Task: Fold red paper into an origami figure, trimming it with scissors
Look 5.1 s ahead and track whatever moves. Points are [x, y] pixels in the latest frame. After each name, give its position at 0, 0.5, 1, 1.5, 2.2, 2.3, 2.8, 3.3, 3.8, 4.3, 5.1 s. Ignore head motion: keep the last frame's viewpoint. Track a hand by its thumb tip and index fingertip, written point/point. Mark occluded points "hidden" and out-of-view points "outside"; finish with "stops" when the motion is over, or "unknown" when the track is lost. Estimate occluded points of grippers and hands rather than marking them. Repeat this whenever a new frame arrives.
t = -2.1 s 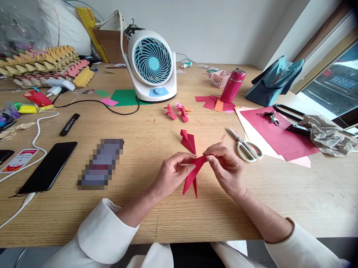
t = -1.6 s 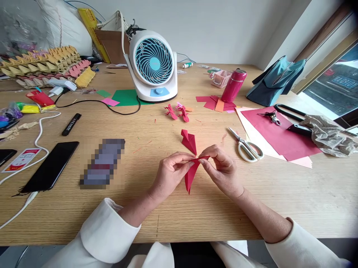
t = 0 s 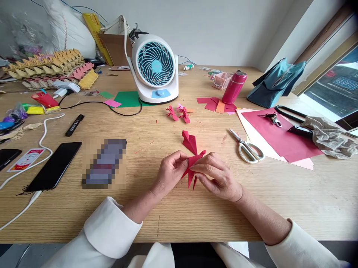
red folded origami paper: [192, 166] [190, 173] [193, 170] [195, 165] [196, 164] [196, 164] [194, 167] [192, 171] [198, 164] [201, 153] [195, 151]
left hand: [193, 159]/[191, 165] [193, 162]/[192, 167] [192, 162]/[194, 164] [189, 163]/[190, 163] [189, 161]/[188, 163] [189, 161]/[188, 164] [189, 161]/[192, 163] [192, 162]/[192, 167] [186, 158]/[187, 164] [185, 156]/[183, 161] [192, 157]/[189, 160]
right hand: [197, 174]/[190, 171] [193, 170]/[195, 165] [195, 163]/[199, 165] [200, 158]/[201, 160] [201, 156]/[202, 159] [201, 157]/[202, 160] [199, 160]/[200, 163] [197, 163]/[197, 169] [205, 156]/[206, 161] [214, 148]/[211, 142] [193, 160]/[195, 171]

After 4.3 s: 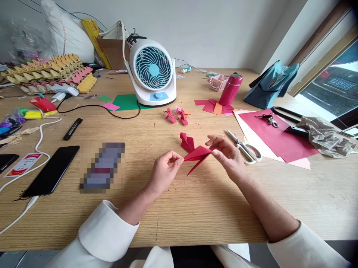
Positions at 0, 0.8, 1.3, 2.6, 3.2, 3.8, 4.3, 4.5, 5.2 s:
red folded origami paper: [199, 155] [193, 153] [186, 162] [189, 167] [182, 164] [184, 159] [184, 158] [185, 158] [182, 161]
left hand: [183, 158]/[181, 163] [190, 159]/[187, 162] [186, 156]/[181, 163] [189, 158]/[183, 167] [182, 152]/[177, 157] [179, 150]/[172, 163] [178, 149]/[170, 163] [179, 150]/[174, 164] [184, 155]/[180, 162]
right hand: [211, 150]/[208, 143] [191, 163]/[193, 173] [184, 172]/[192, 181] [183, 175]/[186, 184] [184, 178]/[187, 194] [184, 178]/[183, 189] [184, 180]/[187, 192] [184, 180]/[187, 192] [192, 166]/[196, 172]

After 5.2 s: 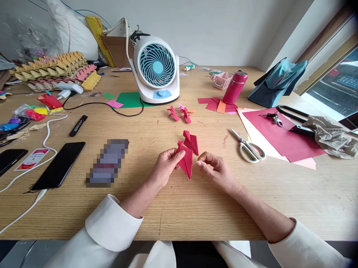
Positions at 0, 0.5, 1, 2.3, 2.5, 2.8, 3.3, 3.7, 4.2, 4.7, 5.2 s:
red folded origami paper: [186, 159] [190, 164] [189, 161] [193, 175] [193, 175] [193, 176] [193, 174] stops
left hand: [188, 152]/[183, 160] [191, 156]/[188, 151] [183, 154]/[192, 150] [189, 168]/[190, 171] [188, 167]/[189, 171] [192, 172]/[192, 170] [194, 175]/[193, 172] [188, 176]/[193, 174] [186, 177]/[197, 170] [188, 178]/[196, 170] [189, 179]/[196, 170]
right hand: [196, 163]/[199, 170] [198, 165]/[193, 159] [199, 164]/[195, 157] [199, 172]/[193, 172] [200, 170]/[195, 172] [199, 170]/[195, 173] [199, 168]/[200, 171] [199, 165]/[200, 167] [198, 165]/[200, 165] [205, 175]/[199, 175] [205, 177]/[198, 176]

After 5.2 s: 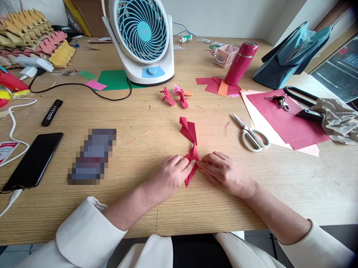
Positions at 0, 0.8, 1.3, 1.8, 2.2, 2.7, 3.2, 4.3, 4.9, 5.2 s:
left hand: [186, 172]/[195, 162] [186, 174]/[194, 166] [187, 174]/[195, 167] [187, 174]/[193, 168] [187, 174]/[194, 167] [187, 172]/[195, 169] [185, 164]/[187, 165] [181, 175]/[191, 161] [186, 195]/[190, 165] [185, 195]/[191, 165]
right hand: [204, 169]/[197, 168] [203, 170]/[195, 169] [200, 167]/[192, 161] [197, 162]/[192, 156] [194, 158]/[190, 147] [199, 167]/[195, 167] [199, 169]/[194, 170] [198, 167]/[195, 171] [199, 168]/[193, 169] [200, 172]/[192, 171]

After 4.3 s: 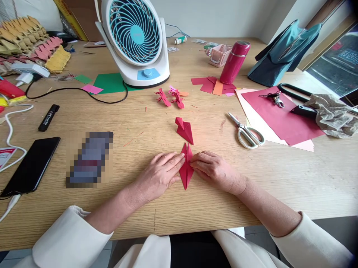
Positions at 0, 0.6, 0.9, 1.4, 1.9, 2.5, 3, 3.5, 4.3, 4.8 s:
left hand: [178, 175]/[187, 161] [184, 194]/[187, 164] [182, 195]/[187, 164] [180, 191]/[188, 164] [181, 192]/[187, 162] [185, 181]/[188, 153] [187, 181]/[189, 152] [183, 161]/[186, 147] [189, 150]/[186, 151] [195, 159]/[188, 154]
right hand: [195, 167]/[192, 170] [195, 167]/[189, 168] [196, 171]/[188, 170] [196, 173]/[187, 169] [193, 175]/[186, 169] [191, 174]/[186, 170] [190, 175]/[187, 170] [190, 174]/[185, 169] [197, 157]/[197, 153] [191, 164]/[200, 170]

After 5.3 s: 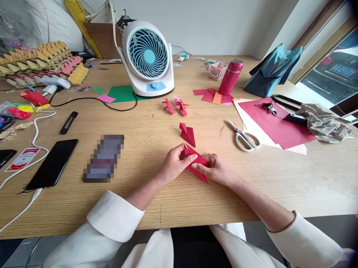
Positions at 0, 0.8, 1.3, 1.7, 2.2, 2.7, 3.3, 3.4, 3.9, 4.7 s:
red folded origami paper: [196, 162] [185, 151] [190, 155] [197, 165] [193, 157] [194, 157] [190, 159] [189, 160] [187, 167] [189, 167]
left hand: [198, 155]/[191, 157] [185, 142]/[180, 143] [188, 146]/[182, 148] [197, 156]/[191, 159] [197, 154]/[193, 155] [194, 155]/[190, 158] [193, 158]/[185, 153] [193, 159]/[185, 154] [191, 167]/[190, 163] [187, 174]/[189, 171]
right hand: [191, 166]/[204, 173] [195, 171]/[197, 180] [200, 154]/[200, 156] [197, 159]/[199, 163] [197, 158]/[199, 162] [194, 158]/[196, 163] [203, 160]/[200, 154] [202, 163]/[198, 156] [194, 170]/[191, 168] [193, 172]/[192, 170]

